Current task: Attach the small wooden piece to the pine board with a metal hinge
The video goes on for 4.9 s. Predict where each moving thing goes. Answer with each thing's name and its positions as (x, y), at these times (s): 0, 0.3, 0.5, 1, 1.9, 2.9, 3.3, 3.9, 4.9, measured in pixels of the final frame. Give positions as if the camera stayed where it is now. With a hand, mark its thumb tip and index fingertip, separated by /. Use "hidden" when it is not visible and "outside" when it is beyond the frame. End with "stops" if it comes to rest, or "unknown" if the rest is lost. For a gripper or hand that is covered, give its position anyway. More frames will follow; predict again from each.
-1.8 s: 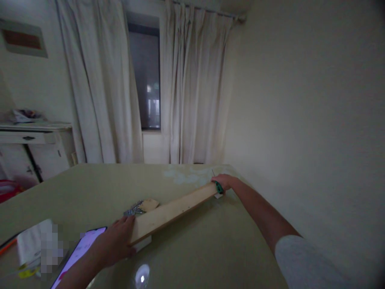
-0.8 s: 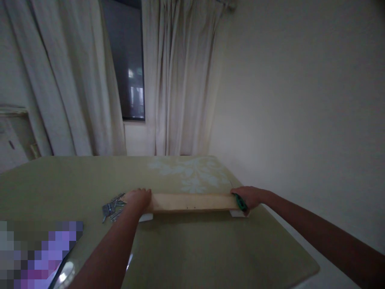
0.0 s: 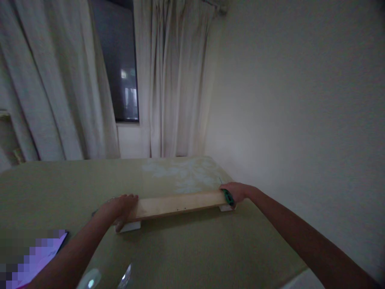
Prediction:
green-handled screwdriver: (228, 196) (228, 196) (229, 197) (216, 191) (215, 203) (214, 204) (213, 205) (215, 205) (199, 215)
small metal hinge: hidden hidden hidden hidden hidden hidden (108, 222) hidden (183, 213)

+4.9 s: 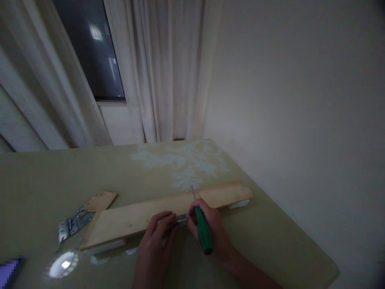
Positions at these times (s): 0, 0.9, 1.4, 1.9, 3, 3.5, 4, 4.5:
green-handled screwdriver: (202, 222) (194, 233) (193, 232) (193, 232) (193, 232) (209, 220) (185, 175) (176, 176)
small metal screw: (58, 248) (58, 248) hidden hidden hidden hidden hidden (176, 216)
right hand: (187, 216)/(189, 215) (184, 219)/(181, 218) (183, 219)/(181, 218) (183, 219)/(181, 218) (185, 219)/(181, 219) (193, 209)/(189, 206) (171, 174)/(183, 159) (168, 177)/(175, 161)

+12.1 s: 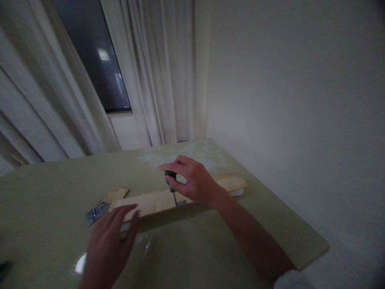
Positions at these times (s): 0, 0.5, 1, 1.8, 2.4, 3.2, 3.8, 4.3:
small metal screw: (176, 206) (173, 198) (170, 193) hidden hidden hidden hidden hidden

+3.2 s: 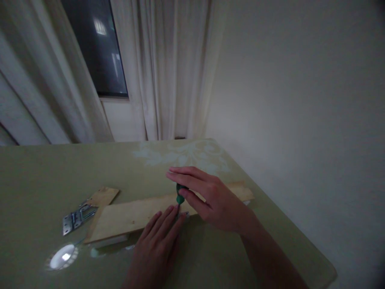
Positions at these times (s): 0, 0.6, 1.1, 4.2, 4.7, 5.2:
green-handled screwdriver: (180, 196) (180, 200) (178, 199) (223, 265) (210, 239) (218, 225)
small square wooden piece: (104, 197) (104, 197) (104, 197) (152, 274) (183, 249) (201, 241)
small metal screw: hidden hidden hidden (68, 267) (87, 236) hidden
left hand: (172, 234)/(186, 215) (172, 233)/(186, 215) (172, 233)/(186, 215) (141, 244)/(137, 225) (90, 245)/(90, 247) unknown
right hand: (184, 191)/(167, 178) (180, 196)/(164, 182) (176, 196)/(167, 185) (192, 283)/(203, 261) (192, 238)/(198, 243) (205, 225)/(209, 226)

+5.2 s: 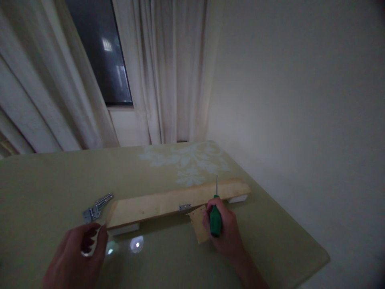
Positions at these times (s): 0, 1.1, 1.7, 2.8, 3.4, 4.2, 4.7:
green-handled screwdriver: (216, 213) (213, 212) (210, 214) (205, 218) (205, 217) (203, 213) (204, 211)
small square wooden piece: (202, 225) (200, 222) (197, 222) (190, 226) stops
right hand: (205, 214)/(208, 213) (205, 213)/(206, 210) (203, 218)/(202, 213) (196, 216)/(197, 216) (193, 214)/(196, 214) (191, 210)/(196, 211) (191, 209)/(197, 209)

